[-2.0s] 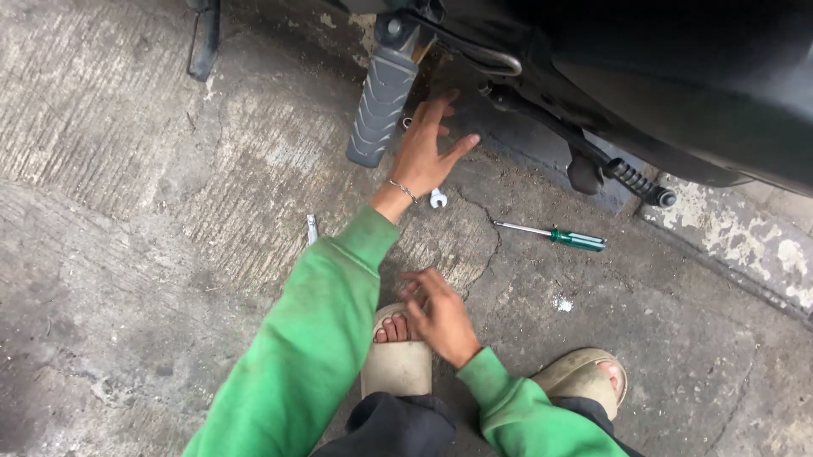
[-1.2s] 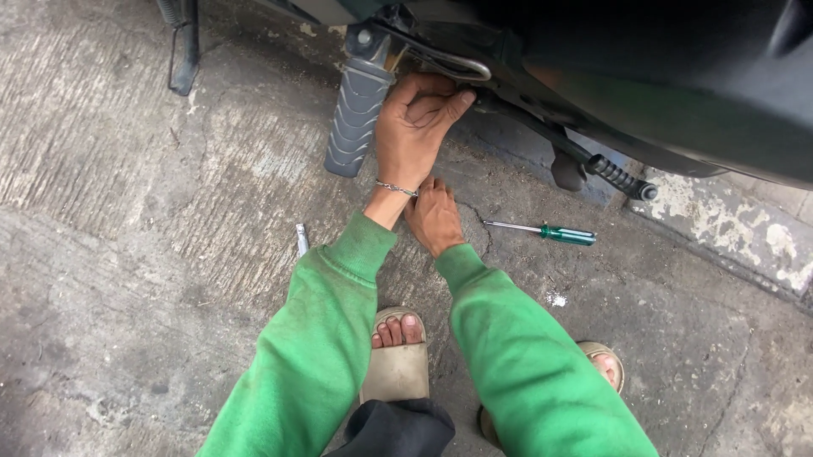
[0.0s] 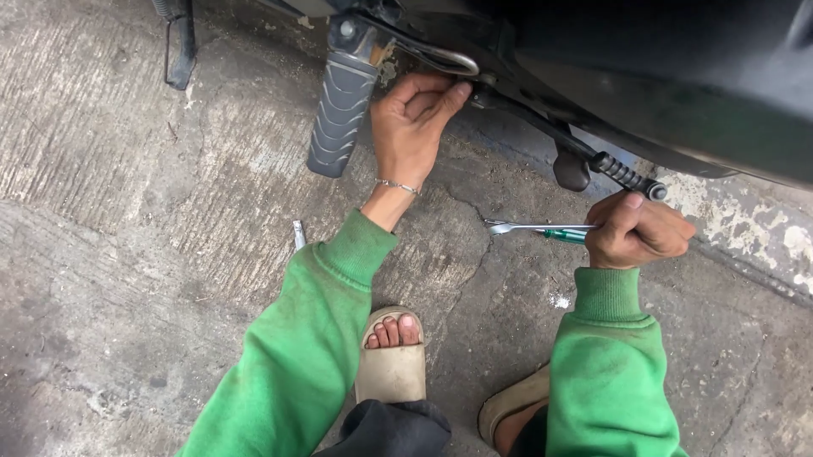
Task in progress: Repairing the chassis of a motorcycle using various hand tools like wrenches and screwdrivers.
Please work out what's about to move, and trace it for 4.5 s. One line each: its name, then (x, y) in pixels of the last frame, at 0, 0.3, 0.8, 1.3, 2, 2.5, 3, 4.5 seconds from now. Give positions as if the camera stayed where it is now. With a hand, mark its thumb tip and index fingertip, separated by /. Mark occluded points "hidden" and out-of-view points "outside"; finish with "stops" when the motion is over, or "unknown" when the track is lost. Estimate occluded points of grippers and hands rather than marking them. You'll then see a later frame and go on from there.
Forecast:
silver combination wrench: (549, 227) (554, 225) (552, 224) (521, 191) (530, 155) (517, 126) (503, 109) hidden
left hand: (464, 97)/(452, 91) (462, 101)/(446, 66) (471, 99)/(453, 87) (469, 93)/(448, 85) (471, 95)/(465, 86) (469, 97)/(457, 93) (454, 88)/(457, 80) (401, 79)/(407, 70)
right hand: (642, 189)/(602, 221) (633, 184)/(600, 223) (631, 183)/(602, 222) (567, 197)/(562, 224) (573, 185)/(561, 189) (560, 141)/(555, 142) (534, 137)/(557, 108) (415, 291)/(417, 271)

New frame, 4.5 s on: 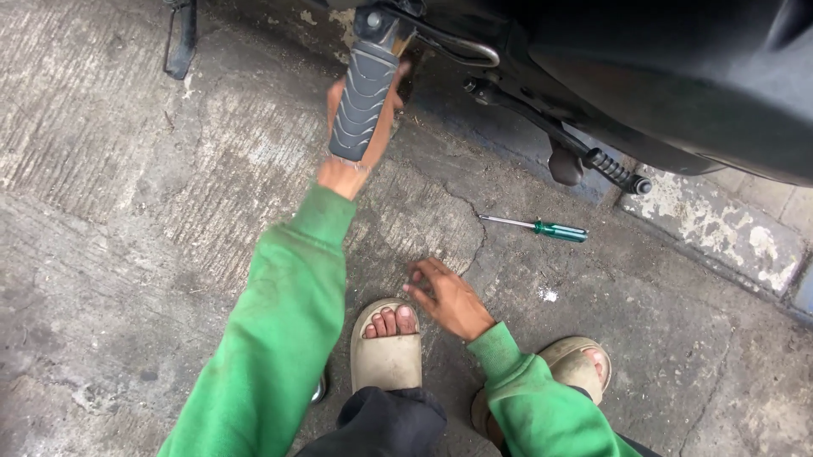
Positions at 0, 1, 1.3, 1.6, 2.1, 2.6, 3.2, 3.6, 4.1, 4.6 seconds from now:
silver combination wrench: hidden (523, 157) (526, 131) (519, 117) (510, 104) (496, 125) (472, 150) (497, 137) (423, 133) (427, 75)
left hand: (400, 77)/(406, 68) (480, 141)/(482, 129) (464, 117)/(441, 69) (458, 117)/(451, 67) (439, 121)/(449, 67) (419, 128)/(454, 66) (430, 119)/(467, 69) (447, 126)/(463, 74) (388, 85)/(391, 66) (431, 94)/(427, 57)
right hand: (409, 289)/(410, 270) (568, 192)/(558, 162) (561, 166)/(556, 141) (552, 150)/(552, 122) (528, 126)/(533, 98) (484, 157)/(503, 127) (444, 211)/(465, 173) (491, 188)/(508, 153) (394, 268)/(406, 217) (389, 294)/(384, 267)

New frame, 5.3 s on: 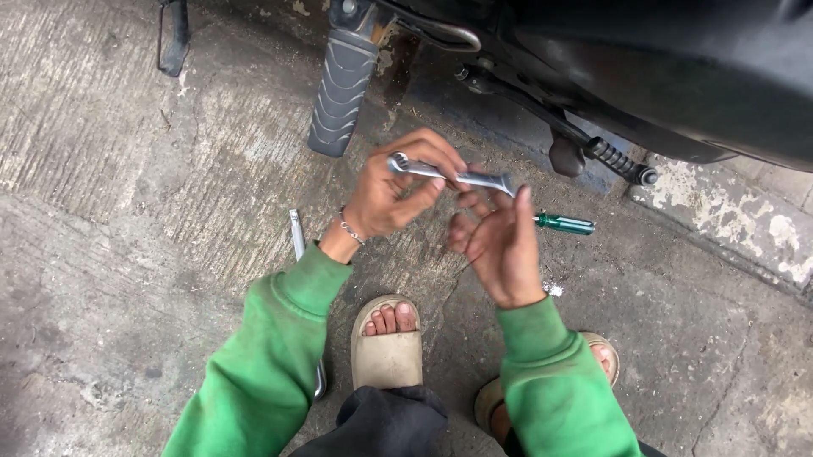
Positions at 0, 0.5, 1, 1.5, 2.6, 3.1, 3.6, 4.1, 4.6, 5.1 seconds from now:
silver combination wrench: (451, 175) (534, 103) (516, 94) (466, 137) (436, 139) (555, 240) (571, 208) (526, 156) (505, 104) (481, 122)
left hand: (447, 179)/(458, 176) (456, 109)/(444, 65) (442, 115)/(454, 65) (406, 84)/(420, 52) (437, 131)/(453, 132) (453, 106)/(441, 75) (469, 86)/(460, 75) (419, 76)/(430, 68) (444, 77)/(437, 58) (449, 79)/(450, 64)
right hand: (532, 187)/(471, 182) (573, 125)/(564, 128) (532, 105)/(539, 89) (436, 223)/(468, 156) (455, 232)/(451, 205) (647, 199)/(625, 237) (636, 177)/(626, 224) (550, 177)/(568, 178) (527, 125)/(537, 118) (471, 170)/(502, 121)

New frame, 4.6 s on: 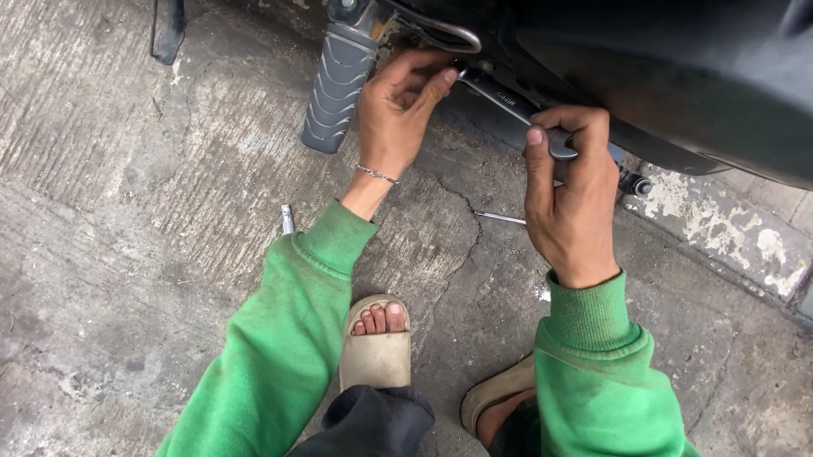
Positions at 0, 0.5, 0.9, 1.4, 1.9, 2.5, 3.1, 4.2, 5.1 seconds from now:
silver combination wrench: (514, 109) (489, 127) (410, 59) (381, 57) (517, 160) (511, 109) (501, 106) (497, 125) (563, 121)
left hand: (453, 80)/(446, 61) (457, 82)/(459, 68) (400, 84)/(391, 49) (390, 68)/(397, 55) (488, 149)/(467, 108) (455, 84)/(454, 70) (453, 86)/(454, 76) (462, 84)/(462, 65) (479, 84)/(475, 66)
right hand: (535, 132)/(546, 125) (476, 174)/(511, 126) (443, 264)/(451, 212) (429, 247)/(435, 215) (552, 182)/(539, 164) (518, 123)/(522, 103) (499, 120)/(504, 102) (483, 161)/(494, 135) (596, 138)/(581, 120)

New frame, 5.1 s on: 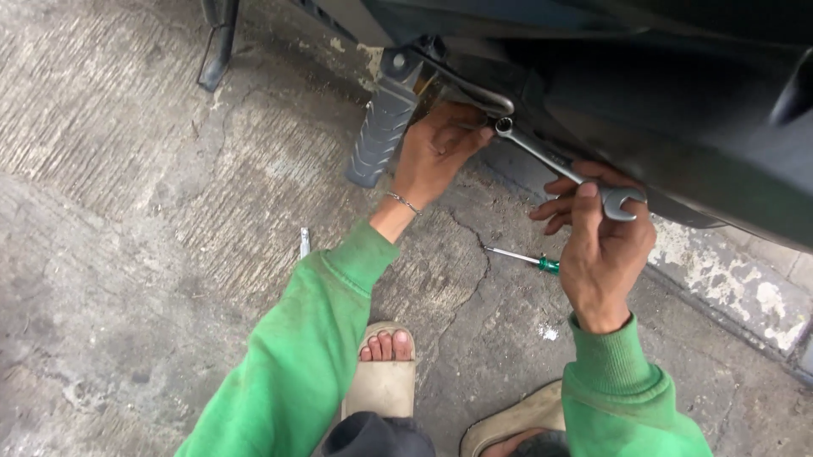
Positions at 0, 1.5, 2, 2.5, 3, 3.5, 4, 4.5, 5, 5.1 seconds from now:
silver combination wrench: (563, 169) (514, 164) (482, 186) (459, 183) (450, 157) (463, 152) (463, 142) (447, 125) (421, 137) (441, 181)
left hand: (488, 131)/(484, 115) (478, 120)/(480, 109) (481, 116)/(472, 122) (481, 120)/(469, 129) (456, 169)/(439, 160) (461, 159)/(447, 152) (465, 125)/(464, 123) (447, 128)/(450, 114) (430, 145)/(432, 120) (449, 176)/(459, 173)
right hand: (592, 186)/(579, 169) (508, 197)/(523, 169) (436, 251)/(492, 196) (428, 242)/(428, 223) (406, 253)/(401, 237) (800, 306)/outside (750, 240)/(801, 242) (748, 238)/(780, 211) (706, 228)/(747, 217) (621, 262)/(651, 249)

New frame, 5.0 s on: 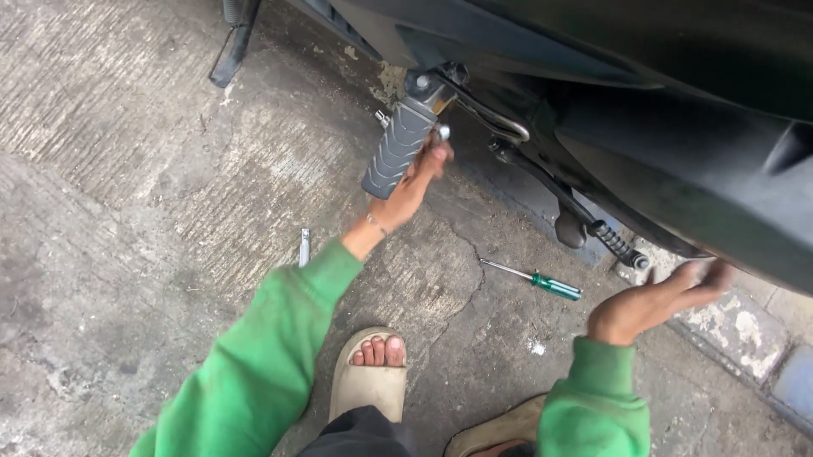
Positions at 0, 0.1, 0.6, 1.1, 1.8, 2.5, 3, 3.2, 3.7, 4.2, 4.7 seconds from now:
silver combination wrench: (434, 146) (449, 190) (517, 207) (530, 186) (517, 198) (507, 197) (503, 190) (488, 166) (481, 179) (471, 184) (484, 202)
left hand: (443, 155)/(447, 131) (457, 187)/(467, 185) (477, 169)/(473, 149) (482, 151)/(488, 142) (492, 141)/(500, 132) (493, 151)/(498, 143) (515, 166)/(479, 117) (505, 180)/(509, 187) (499, 172)/(487, 186) (500, 189)/(475, 187) (503, 207)/(481, 211)
right hand: (692, 263)/(729, 257) (610, 286)/(639, 277) (539, 233)/(532, 220) (544, 205)/(545, 188) (519, 233)/(523, 203) (528, 246)/(521, 215) (583, 250)/(531, 200) (566, 229)/(497, 249) (651, 300)/(638, 277) (703, 270)/(730, 249) (710, 279)/(746, 264)

